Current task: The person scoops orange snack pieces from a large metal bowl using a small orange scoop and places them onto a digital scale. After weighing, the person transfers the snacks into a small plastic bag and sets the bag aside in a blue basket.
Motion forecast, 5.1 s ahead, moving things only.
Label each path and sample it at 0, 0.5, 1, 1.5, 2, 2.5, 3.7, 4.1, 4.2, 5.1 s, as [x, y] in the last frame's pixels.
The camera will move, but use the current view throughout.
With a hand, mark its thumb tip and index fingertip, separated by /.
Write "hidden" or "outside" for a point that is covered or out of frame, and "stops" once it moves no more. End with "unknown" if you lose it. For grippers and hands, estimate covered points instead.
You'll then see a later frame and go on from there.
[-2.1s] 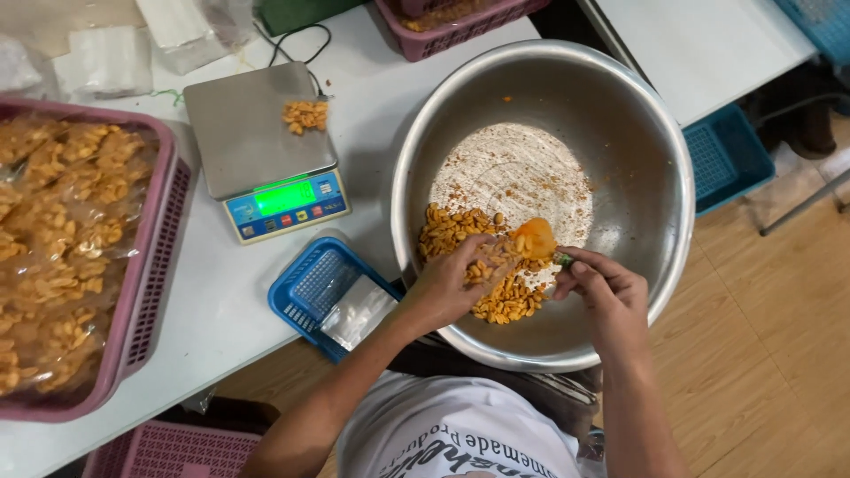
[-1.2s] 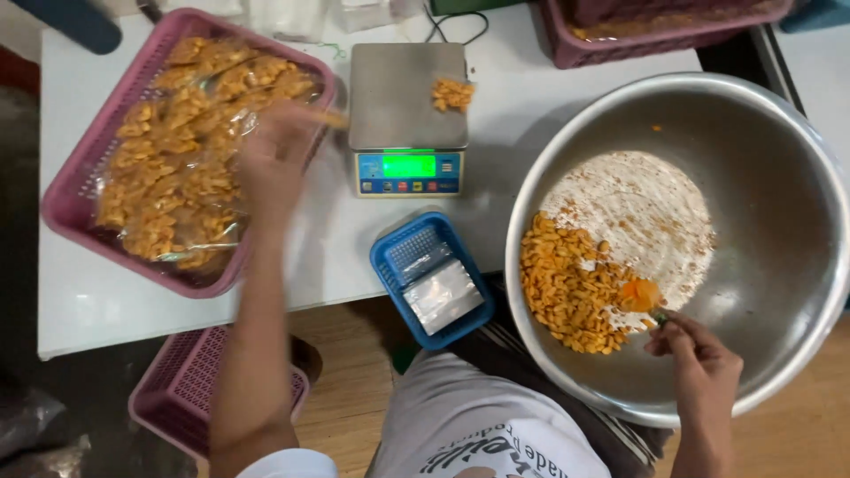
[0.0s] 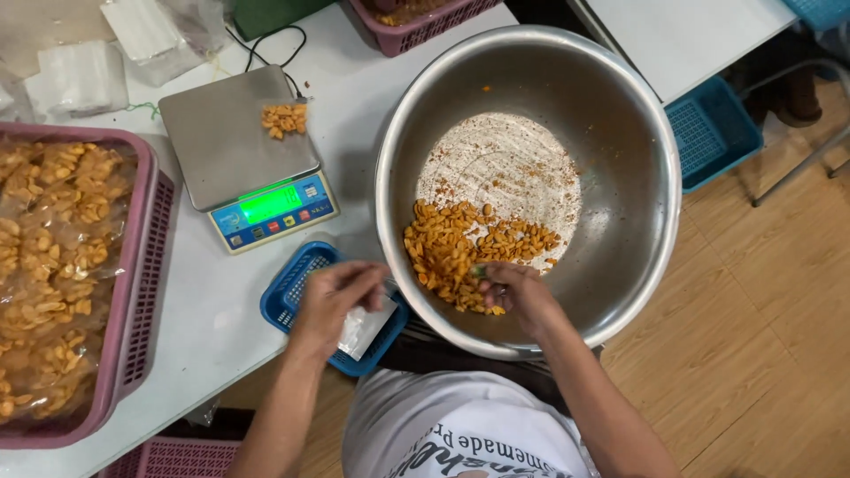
small orange scoop: [465, 270] [491, 234] [537, 215] [491, 253] [477, 267] [477, 266] [564, 238] [514, 255] [486, 233] [526, 253]
small clear snack bag: [284, 119] [284, 119] [284, 119] [284, 119] [303, 163] [444, 252] [312, 225] hidden hidden hidden
small clear snack bag: [381, 291] [470, 267] [474, 251] [197, 121] stops
left hand: [376, 274]/[379, 273] [480, 264]/[476, 261] [469, 243]/[471, 237] [253, 149]/[244, 124] [253, 141]/[265, 144] [445, 274]/[442, 222] [241, 249]/[268, 232] [34, 275]/[24, 262] [97, 264]/[82, 254] [344, 284]/[350, 290]
right hand: [489, 270]/[481, 268] [521, 268]/[513, 253] [581, 242]/[566, 225] [507, 285]/[504, 269] [504, 285]/[492, 274] [498, 285]/[486, 272] [580, 280]/[576, 266] [528, 274]/[526, 264] [496, 249]/[493, 239] [539, 268]/[532, 258]

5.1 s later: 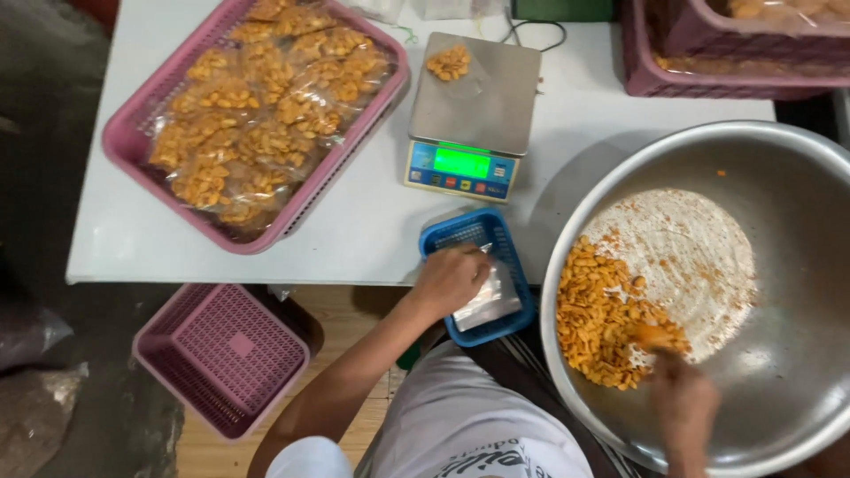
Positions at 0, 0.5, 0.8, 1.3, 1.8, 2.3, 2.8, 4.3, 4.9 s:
small orange scoop: [651, 339] [594, 324] [661, 281] [709, 278] [643, 300] [596, 306] [651, 268] [645, 311] [591, 290]
small clear snack bag: [449, 62] [449, 62] [449, 62] [449, 62] [449, 62] [452, 92] [580, 283] [150, 129] [162, 163]
small clear snack bag: [485, 262] [521, 280] [608, 283] [631, 296] [535, 87] [504, 71] stops
left hand: [485, 262]/[483, 270] [538, 266]/[536, 268] [596, 293]/[590, 288] [626, 316]/[642, 282] [541, 90]/[541, 95] [433, 64]/[441, 68] [568, 307]/[589, 265] [154, 129]/[146, 115] [475, 279]/[468, 273]
right hand: [657, 360]/[652, 347] [615, 339]/[609, 336] [698, 319]/[686, 307] [725, 328]/[736, 309] [658, 337]/[660, 319] [609, 337]/[605, 323] [685, 304]/[672, 286] [668, 341]/[666, 326] [592, 317]/[589, 312]

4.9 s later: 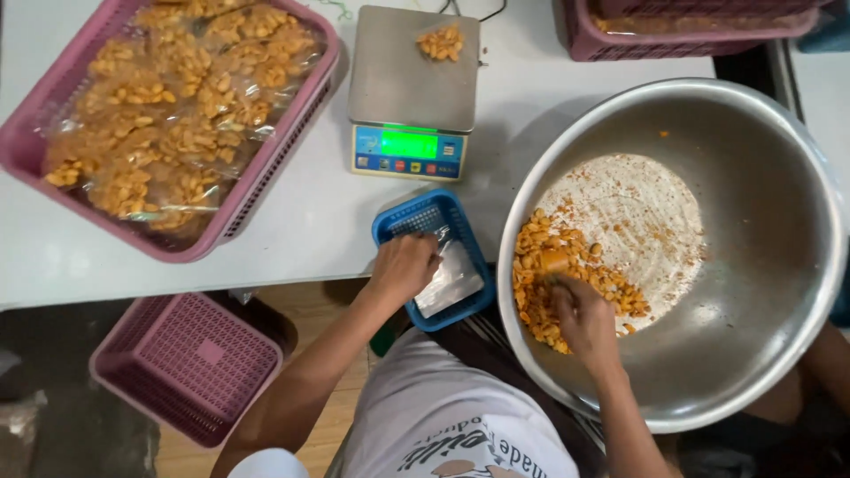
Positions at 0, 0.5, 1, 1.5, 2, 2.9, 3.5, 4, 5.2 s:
small orange scoop: [552, 263] [541, 292] [594, 241] [630, 238] [583, 270] [620, 255] [642, 259] [630, 286] [550, 308]
small clear snack bag: [441, 42] [441, 42] [441, 42] [441, 42] [441, 42] [564, 275] [589, 280] outside hidden
small clear snack bag: [440, 251] [481, 257] [548, 258] [579, 260] [435, 31] [392, 36] stops
left hand: [438, 263]/[431, 257] [480, 251]/[486, 234] [546, 264]/[543, 259] [578, 283]/[586, 248] [434, 32]/[431, 36] [553, 304]/[584, 257] [579, 312]/[602, 260] outside [504, 268]/[509, 262]
right hand: [555, 289]/[552, 284] [564, 298]/[552, 294] [636, 274]/[623, 260] [669, 277]/[659, 261] [608, 297]/[601, 293] [645, 295]/[636, 275] [678, 302]/[672, 278] [662, 317]/[653, 304] [580, 320]/[569, 317]

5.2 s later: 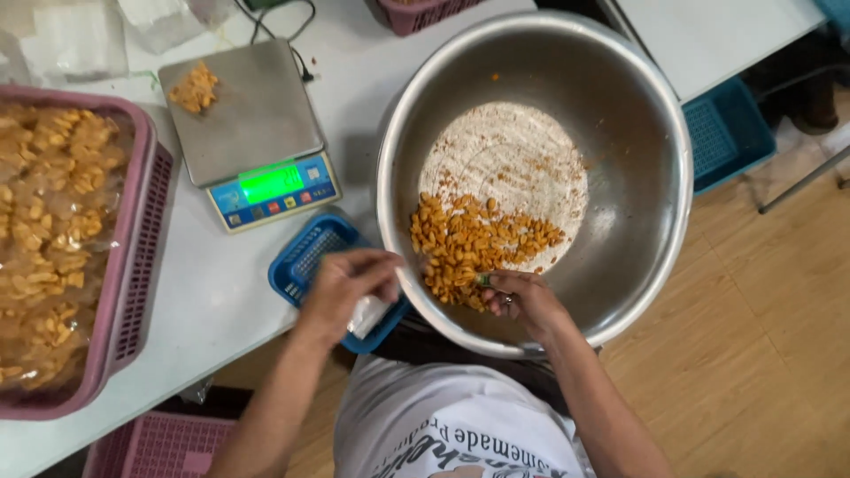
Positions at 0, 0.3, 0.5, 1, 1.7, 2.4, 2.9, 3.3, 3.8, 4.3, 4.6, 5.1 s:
small orange scoop: [465, 278] [492, 226] [490, 227] [545, 211] [503, 238] [498, 257] [517, 252] [495, 224] [452, 276] [479, 224] [494, 224] [508, 239]
small clear snack bag: [194, 88] [194, 88] [194, 88] [194, 88] [205, 117] [465, 331] hidden hidden hidden hidden hidden hidden
small clear snack bag: [396, 281] [450, 261] [471, 262] [447, 210] [266, 85] stops
small clear snack bag: hidden hidden hidden hidden hidden hidden hidden [355, 277] [370, 277] [448, 257] [481, 258] [459, 215]
left hand: [392, 266]/[396, 258] [455, 269]/[452, 259] [477, 265]/[474, 238] [450, 199]/[456, 201] [176, 95]/[176, 96] [469, 322]/[489, 304] outside [368, 287]/[347, 276] [359, 267]/[365, 257] [460, 267]/[451, 263] [485, 265]/[491, 246] [458, 214]/[456, 212]
right hand: [493, 277]/[486, 277] [535, 255]/[518, 239] [516, 266]/[509, 248] [560, 245]/[556, 229] [522, 265]/[516, 248] [515, 283]/[510, 271] [536, 275]/[532, 259] [497, 251]/[496, 246] [476, 277]/[468, 275] [518, 248]/[506, 229] [523, 264]/[514, 249] [519, 265]/[518, 254]

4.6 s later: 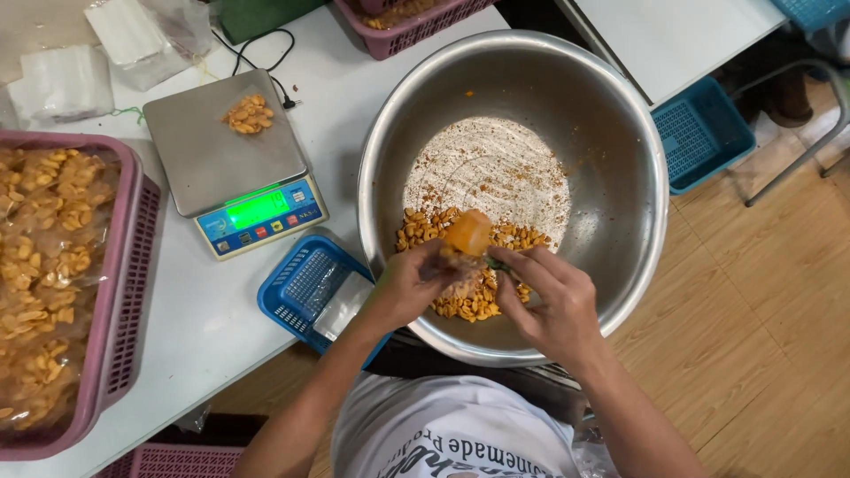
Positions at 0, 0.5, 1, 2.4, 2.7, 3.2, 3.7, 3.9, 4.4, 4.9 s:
small orange scoop: [469, 235] [490, 248] [485, 258] [462, 281] [440, 271] [427, 276] [461, 231] [468, 236] [517, 220] [464, 293]
small clear snack bag: [458, 270] [435, 230] [189, 124] stops
small clear snack bag: hidden hidden hidden [315, 277] [341, 268] [361, 277] [429, 269] [454, 268] [437, 233] [268, 116]
left hand: [465, 275]/[470, 257] [433, 227]/[432, 225] [252, 143]/[244, 106] [301, 281]/[318, 277] [340, 282]/[344, 259] [361, 260]/[366, 255] [438, 272]/[434, 258] [457, 278]/[460, 253] [443, 240]/[436, 241] [226, 155]/[211, 113]
right hand: [499, 273]/[490, 258] [502, 273]/[501, 263] [503, 280]/[498, 267] [473, 307]/[462, 295] [477, 286]/[463, 290] [450, 283]/[440, 278] [498, 260]/[486, 242] [500, 271]/[493, 254] [564, 248]/[549, 230] [482, 318]/[475, 304]

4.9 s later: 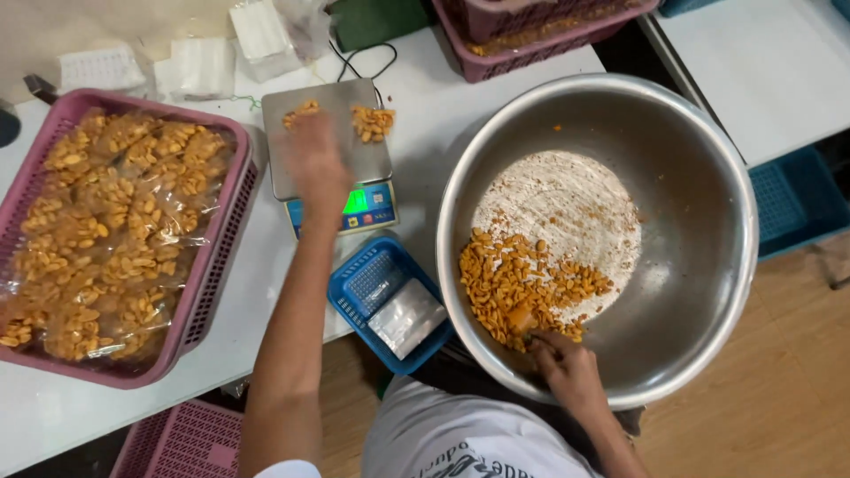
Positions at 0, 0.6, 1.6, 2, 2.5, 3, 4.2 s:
small orange scoop: [522, 320] [563, 273] [600, 260] [597, 253] [581, 284] [600, 315] [546, 262]
small clear snack bag: [300, 114] [479, 265] [531, 294] [496, 272] [101, 133] hidden hidden
small clear snack bag: hidden hidden hidden hidden hidden [401, 298] [528, 294]
left hand: [326, 152]/[323, 113] [495, 291]/[488, 237] [526, 327]/[541, 276] [511, 276]/[515, 268] [127, 145]/[112, 144] [403, 294]/[394, 291] [531, 303]/[535, 275]
right hand: [537, 348]/[530, 333] [597, 303]/[584, 288] [631, 293]/[621, 277] [626, 296]/[619, 271] [600, 312]/[593, 295] [599, 334]/[607, 338] [569, 302]/[564, 285]

